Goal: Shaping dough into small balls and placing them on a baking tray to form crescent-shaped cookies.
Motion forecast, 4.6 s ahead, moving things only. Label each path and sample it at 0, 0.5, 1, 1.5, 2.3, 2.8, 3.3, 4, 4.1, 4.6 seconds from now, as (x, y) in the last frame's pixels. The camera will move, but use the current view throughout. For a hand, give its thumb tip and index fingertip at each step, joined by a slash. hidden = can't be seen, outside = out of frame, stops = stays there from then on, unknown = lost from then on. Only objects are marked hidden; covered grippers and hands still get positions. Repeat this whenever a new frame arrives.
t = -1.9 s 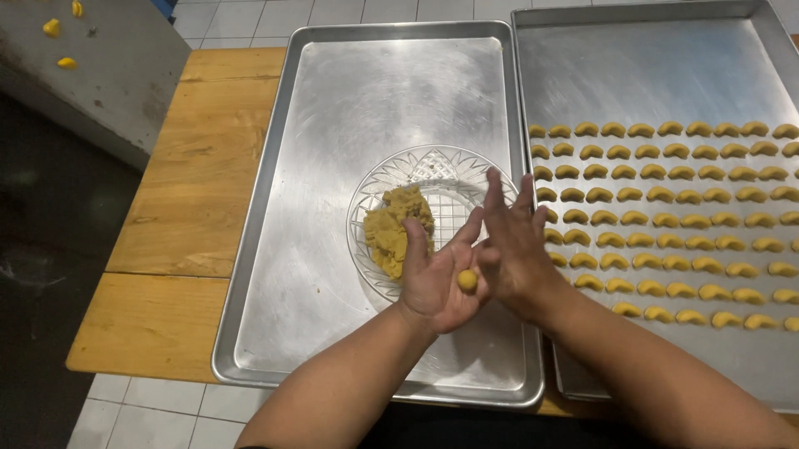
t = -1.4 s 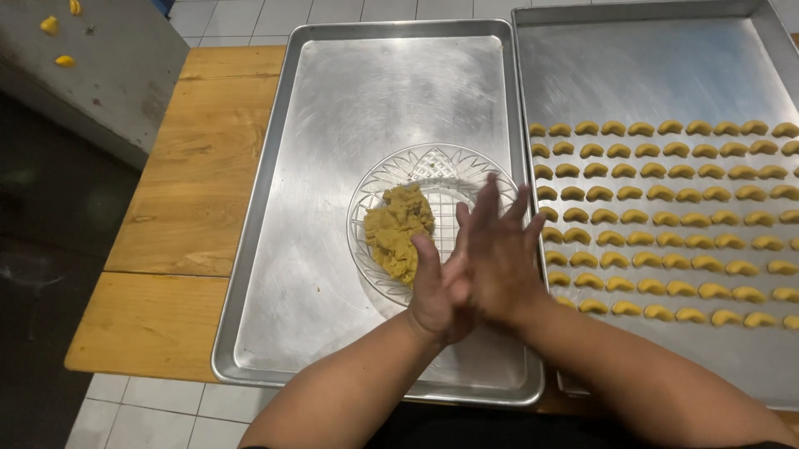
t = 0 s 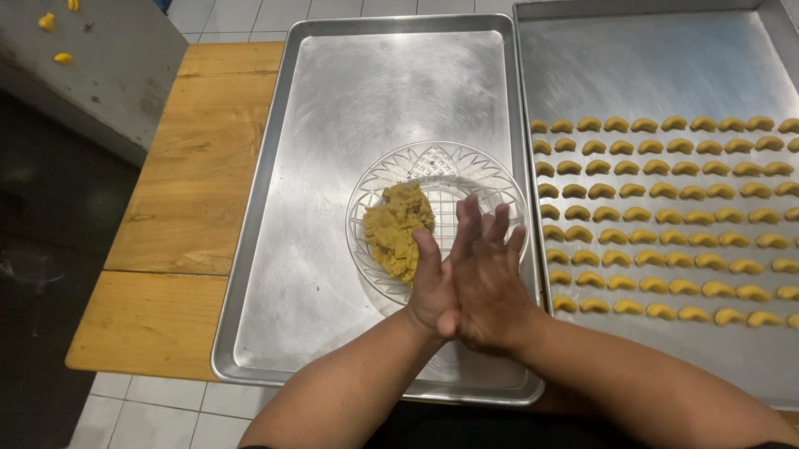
small yellow dough piece: hidden hidden hidden hidden (443, 257) (451, 260) (454, 255) (567, 290) (589, 301) (600, 327)
left hand: (418, 301)/(472, 210) (405, 249)/(495, 186) (410, 236)/(499, 191) (409, 233)/(504, 187) (358, 221)/(431, 185) (410, 212)/(436, 177) (417, 221)/(438, 191) (534, 268)/(526, 230) (564, 279)/(552, 243) (576, 271)/(560, 230)
right hand: (441, 330)/(466, 215) (446, 335)/(466, 217) (443, 331)/(466, 215) (440, 331)/(468, 216) (452, 275)/(454, 247) (457, 266)/(452, 255) (458, 262)/(452, 249) (570, 293)/(568, 276) (593, 308)/(591, 291) (606, 332)/(603, 317)

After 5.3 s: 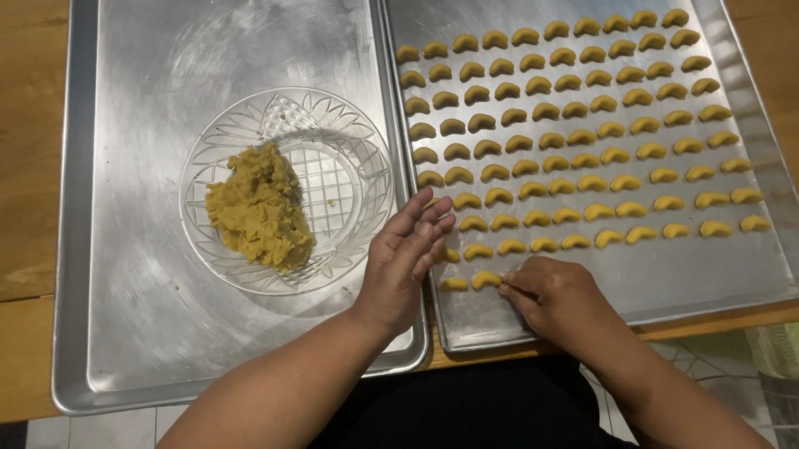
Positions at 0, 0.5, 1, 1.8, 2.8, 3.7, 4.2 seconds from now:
left hand: (427, 227)/(427, 192) (424, 223)/(429, 192) (421, 224)/(429, 195) (415, 226)/(428, 196) (209, 163)/(217, 140) (225, 166)/(235, 145) (252, 185)/(316, 165)
right hand: (503, 287)/(502, 277) (460, 291)/(463, 283) (485, 293)/(482, 276) (482, 292)/(490, 274) (311, 194)/(297, 185) (314, 209)/(324, 206) (337, 251)/(268, 234)

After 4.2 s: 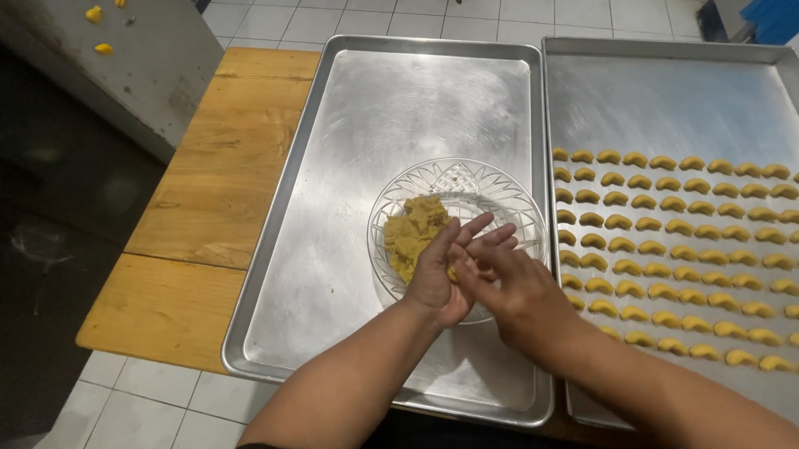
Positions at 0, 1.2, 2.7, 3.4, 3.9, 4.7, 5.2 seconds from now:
left hand: (451, 219)/(490, 216) (418, 221)/(508, 211) (412, 226)/(516, 217) (406, 273)/(489, 202) (413, 270)/(498, 207) (418, 226)/(493, 215) (419, 309)/(456, 227)
right hand: (496, 288)/(452, 259) (434, 347)/(450, 240) (453, 312)/(473, 205) (434, 346)/(453, 230) (435, 349)/(455, 231) (436, 355)/(441, 239) (443, 313)/(475, 208)

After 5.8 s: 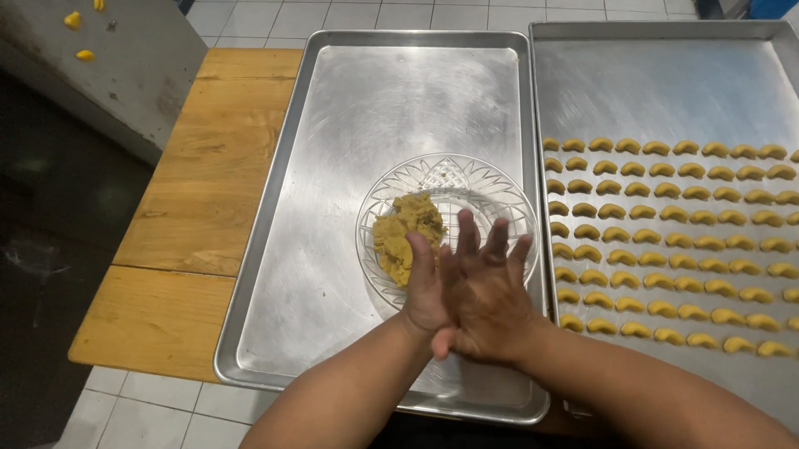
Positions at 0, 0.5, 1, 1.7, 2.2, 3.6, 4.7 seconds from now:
small yellow dough piece: hidden hidden hidden hidden hidden (468, 286) (554, 347)
left hand: (419, 315)/(452, 230) (419, 240)/(490, 221) (409, 250)/(476, 225) (408, 238)/(514, 210) (408, 246)/(498, 213) (398, 234)/(483, 212) (539, 291)/(571, 271)
right hand: (440, 326)/(464, 214) (438, 379)/(431, 259) (435, 360)/(447, 243) (455, 323)/(473, 210) (449, 333)/(465, 218) (494, 259)/(490, 189) (559, 359)/(551, 341)

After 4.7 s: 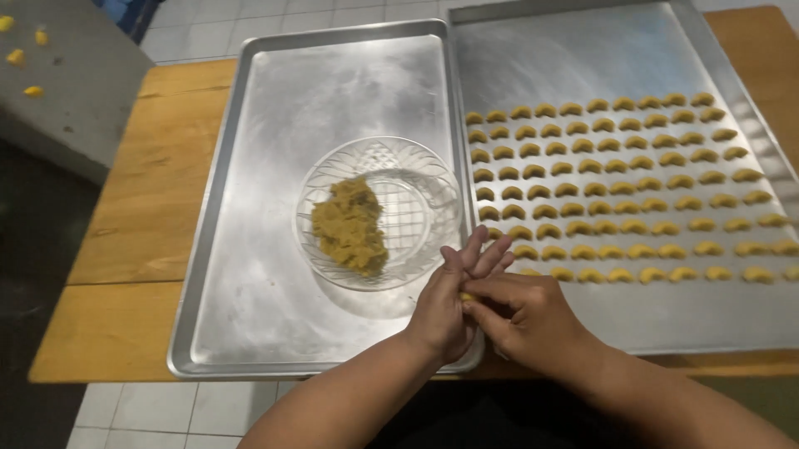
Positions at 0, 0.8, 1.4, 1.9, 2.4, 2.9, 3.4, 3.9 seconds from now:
small yellow dough piece: (467, 297) (591, 300) (567, 293) (565, 292) hidden hidden hidden hidden
left hand: (443, 246)/(485, 229) (545, 263)/(544, 234) (516, 259)/(522, 244) (512, 260)/(518, 246) (469, 265)/(477, 249) (463, 264)/(471, 251) (455, 257)/(466, 244) (323, 190)/(333, 175)
right hand: (470, 306)/(460, 290) (595, 304)/(593, 291) (577, 295)/(573, 280) (564, 301)/(570, 282) (520, 314)/(512, 287) (523, 312)/(517, 288) (533, 312)/(532, 292) (497, 277)/(491, 250)

